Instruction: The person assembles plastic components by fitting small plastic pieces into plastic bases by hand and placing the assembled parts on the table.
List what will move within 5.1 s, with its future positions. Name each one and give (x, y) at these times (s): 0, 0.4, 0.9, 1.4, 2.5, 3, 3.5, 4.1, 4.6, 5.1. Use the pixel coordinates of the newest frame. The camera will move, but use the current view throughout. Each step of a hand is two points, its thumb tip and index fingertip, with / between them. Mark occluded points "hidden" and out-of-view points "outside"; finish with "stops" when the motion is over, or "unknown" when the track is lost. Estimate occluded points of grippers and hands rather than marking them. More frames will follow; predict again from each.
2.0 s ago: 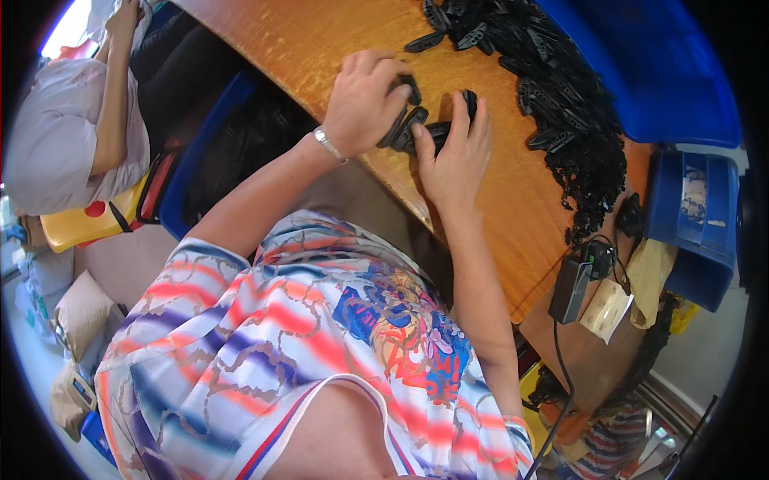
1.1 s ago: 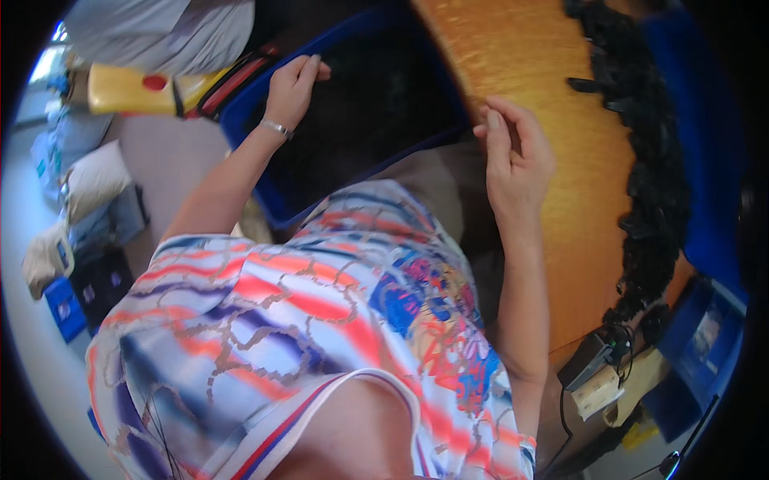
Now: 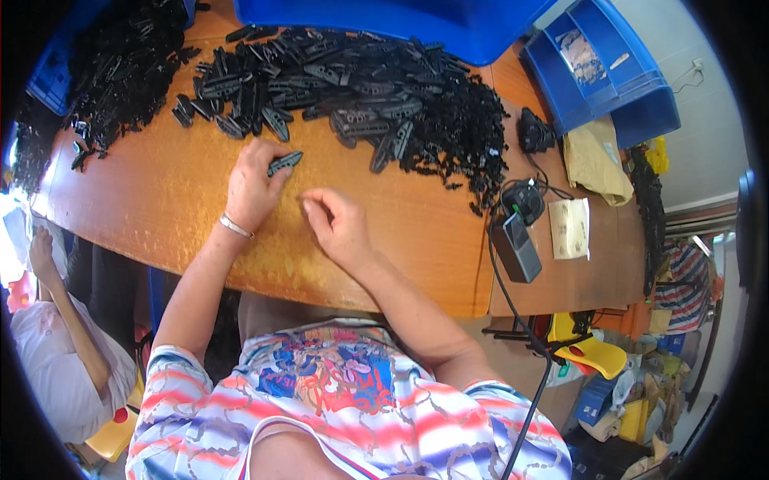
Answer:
black oval plastic base: (285, 162) (287, 176) (270, 181) (281, 180) (309, 205) hidden hidden hidden hidden hidden
black oval plastic base: hidden hidden hidden (295, 202) (295, 202) (295, 202) (304, 189) (305, 215) (305, 220) (302, 225)
black oval plastic base: (383, 152) (383, 152) (322, 192) (323, 211) stops
small black plastic insert: hidden hidden hidden (398, 154) (325, 206) (358, 208) (343, 220) (318, 229) (313, 221) (311, 227)
left hand: (284, 170)/(282, 156) (287, 185)/(280, 176) (282, 180)/(276, 174) (283, 181)/(278, 175) (298, 211)/(303, 192) (198, 274)/(196, 257) (296, 199)/(291, 200) (286, 209)/(303, 205) (304, 230)/(310, 196) (308, 235)/(308, 205)
right hand: (310, 205)/(308, 200) (395, 103)/(415, 88) (325, 128)/(342, 105) (400, 155)/(406, 151) (324, 218)/(338, 213) (358, 214)/(365, 210) (350, 233)/(356, 229) (330, 237)/(332, 235) (317, 232)/(324, 227) (316, 234)/(322, 230)

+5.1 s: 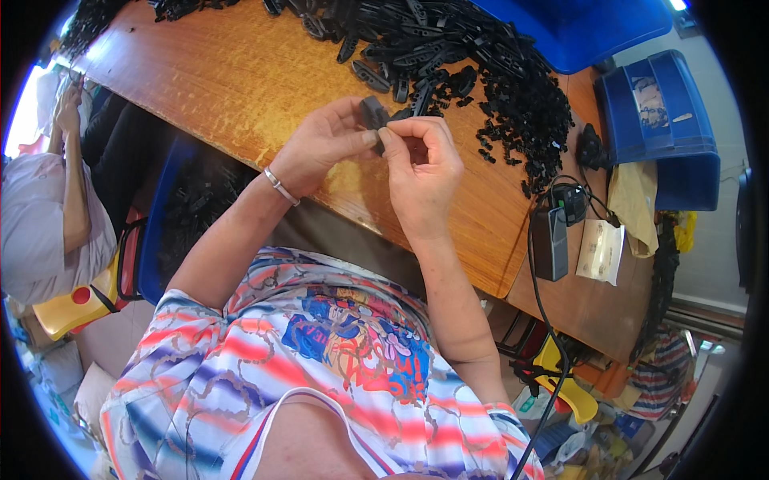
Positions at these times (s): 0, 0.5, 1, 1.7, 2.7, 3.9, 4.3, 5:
black oval plastic base: (375, 121) (334, 144) hidden hidden hidden hidden hidden hidden
black oval plastic base: (394, 124) (394, 124) (394, 124) (406, 108) (390, 122) hidden hidden hidden
black oval plastic base: (370, 77) (370, 77) (370, 77) (370, 77) (370, 77) (370, 77) (369, 80) (384, 99)
small black plastic insert: hidden hidden (438, 123) (434, 133) (394, 134) hidden hidden hidden
small black plastic insert: hidden hidden hidden hidden hidden (438, 125) (431, 134) (405, 108)
left hand: (375, 135)/(383, 112) (342, 164)/(342, 155) (311, 150)/(310, 121) (399, 114)/(398, 117) (388, 134)/(397, 103) (277, 118)/(281, 106) (361, 84)/(365, 70) (375, 101)/(388, 94)
right hand: (385, 136)/(394, 132) (331, 177)/(346, 174) (441, 127)/(448, 122) (435, 139)/(443, 135) (398, 140)/(403, 138) (438, 129)/(444, 130) (434, 138)/(441, 133) (403, 120)/(413, 119)

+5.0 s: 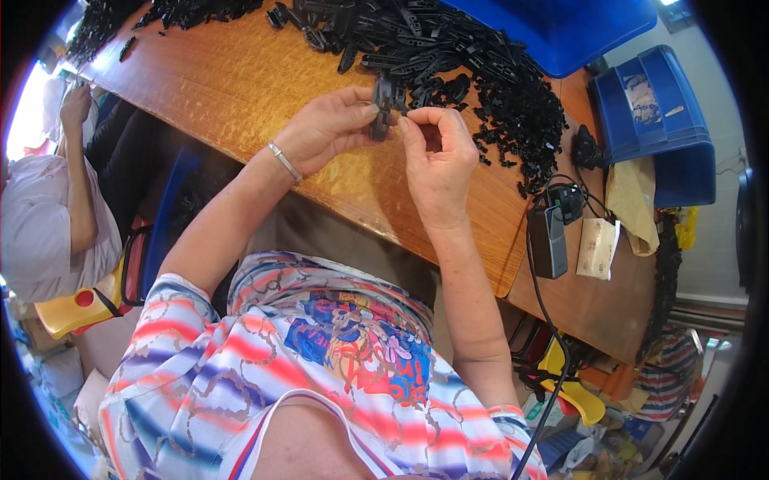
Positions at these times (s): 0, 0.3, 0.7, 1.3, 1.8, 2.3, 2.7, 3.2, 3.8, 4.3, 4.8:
black oval plastic base: (382, 106) (386, 113) (376, 123) hidden hidden hidden hidden hidden hidden hidden hidden
black oval plastic base: (423, 109) (423, 109) (423, 109) (423, 109) (422, 101) (407, 113) (403, 111) (321, 165) hidden hidden hidden
black oval plastic base: hidden hidden hidden hidden hidden hidden hidden (409, 95) (409, 95) (419, 88) (400, 123)
small black plastic insert: hidden hidden hidden (437, 121) (440, 141) (422, 111) (409, 115) hidden hidden hidden hidden
small black plastic insert: hidden hidden hidden hidden hidden hidden hidden (443, 121) (426, 129) (428, 127) (413, 134)
left hand: (374, 107)/(386, 101) (384, 119)/(392, 102) (381, 138)/(387, 124) (371, 116)/(384, 105) (417, 110)/(414, 101) (403, 110)/(407, 100) (401, 115)/(404, 96) (325, 159)/(340, 148) (391, 96)/(378, 89) (410, 102)/(395, 89) (376, 120)/(380, 108)
right hand: (401, 124)/(410, 122) (391, 128)/(398, 125) (371, 151)/(385, 148) (440, 127)/(445, 122) (433, 149)/(443, 146) (421, 122)/(430, 120) (407, 127)/(416, 125) (332, 181)/(350, 174) (430, 136)/(439, 129) (418, 136)/(432, 135) (407, 142)/(419, 140)

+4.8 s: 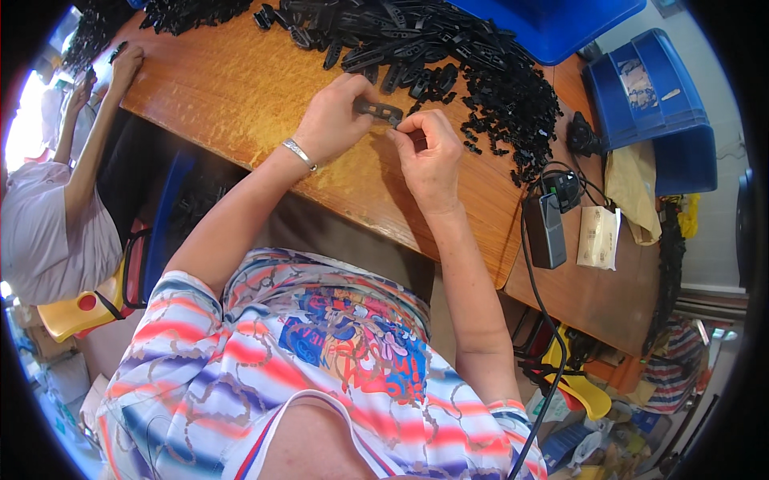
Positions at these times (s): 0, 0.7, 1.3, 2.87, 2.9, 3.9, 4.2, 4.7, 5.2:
black oval plastic base: (379, 112) (363, 122) hidden hidden hidden hidden hidden hidden hidden
black oval plastic base: hidden hidden (374, 73) (367, 91) (364, 91) (318, 142) hidden hidden hidden
black oval plastic base: hidden hidden hidden hidden hidden (373, 66) (373, 66) (368, 58) (382, 99)
small black plastic insert: hidden hidden (415, 120) (385, 95) (384, 96) hidden hidden hidden hidden
small black plastic insert: hidden hidden hidden hidden hidden (422, 118) (415, 121) (402, 125) (391, 109)
left hand: (362, 114)/(366, 101) (377, 133)/(380, 120) (287, 103)/(294, 85) (361, 81)/(377, 70) (359, 78)/(377, 70) (316, 152)/(328, 130) (268, 122)/(267, 114) (370, 70)/(354, 54) (374, 94)/(384, 89)
right hand: (393, 134)/(404, 131) (386, 142)/(392, 132) (415, 120)/(411, 114) (387, 107)/(394, 102) (390, 107)/(396, 102) (328, 162)/(343, 148) (418, 128)/(422, 123) (406, 131)/(409, 126) (392, 115)/(399, 113)

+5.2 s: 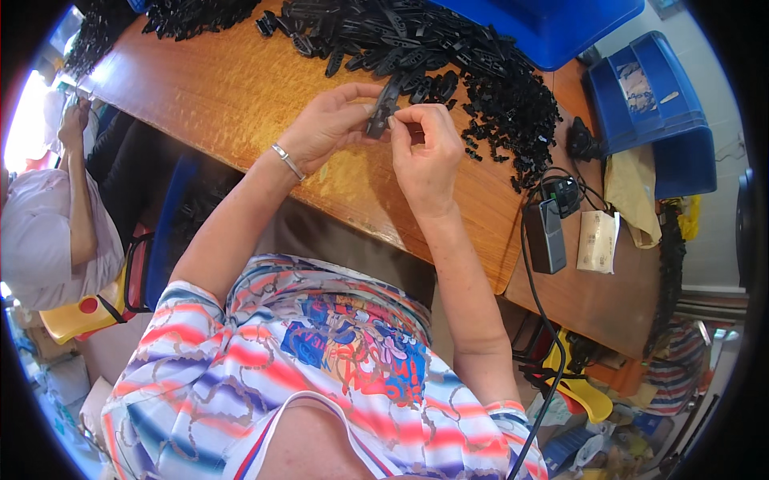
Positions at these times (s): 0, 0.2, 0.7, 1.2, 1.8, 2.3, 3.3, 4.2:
black oval plastic base: (383, 107) (382, 107) (384, 107) (370, 135) (368, 135) hidden hidden hidden
black oval plastic base: (394, 84) (394, 84) (394, 84) (394, 84) (394, 84) (394, 84) (380, 97) (379, 113)
small black plastic insert: hidden hidden hidden hidden hidden hidden (431, 123) (388, 113)
left hand: (375, 102)/(385, 97) (375, 102)/(384, 95) (373, 96)/(388, 93) (377, 114)/(386, 120) (376, 133)/(384, 128) (246, 165)/(252, 150) (370, 94)/(377, 92) (374, 97)/(392, 100)
right hand: (393, 123)/(400, 120) (393, 122)/(401, 119) (399, 124)/(404, 120) (392, 141)/(394, 139) (384, 150)/(390, 143) (387, 135)/(394, 129) (437, 128)/(438, 122) (400, 124)/(397, 119)

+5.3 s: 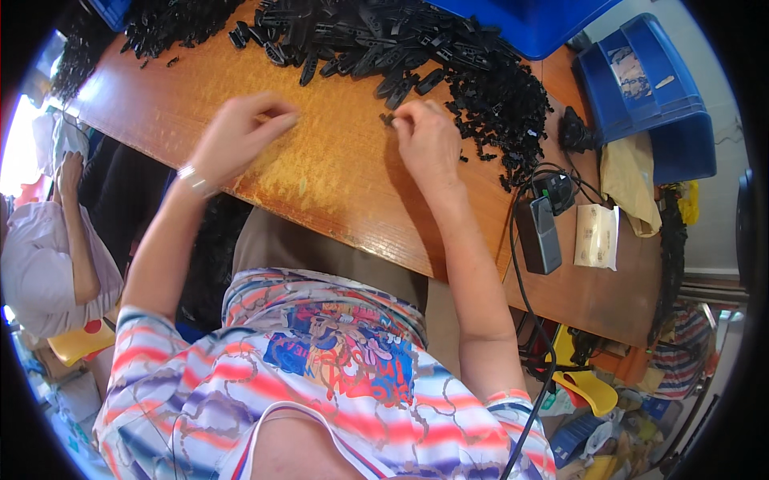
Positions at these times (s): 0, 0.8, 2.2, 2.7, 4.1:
black oval plastic base: (389, 84) (345, 91) (315, 116) hidden hidden
black oval plastic base: hidden hidden hidden (330, 66) (340, 113)
small black plastic insert: hidden hidden hidden (342, 142) (357, 120)
left hand: (293, 123)/(291, 119) (342, 89)/(341, 97) (329, 126)/(335, 113) (241, 129)/(241, 123) (328, 109)/(332, 100)
right hand: (396, 118)/(403, 120) (369, 140)/(373, 132) (326, 140)/(338, 135) (343, 148)/(351, 142) (361, 131)/(366, 113)

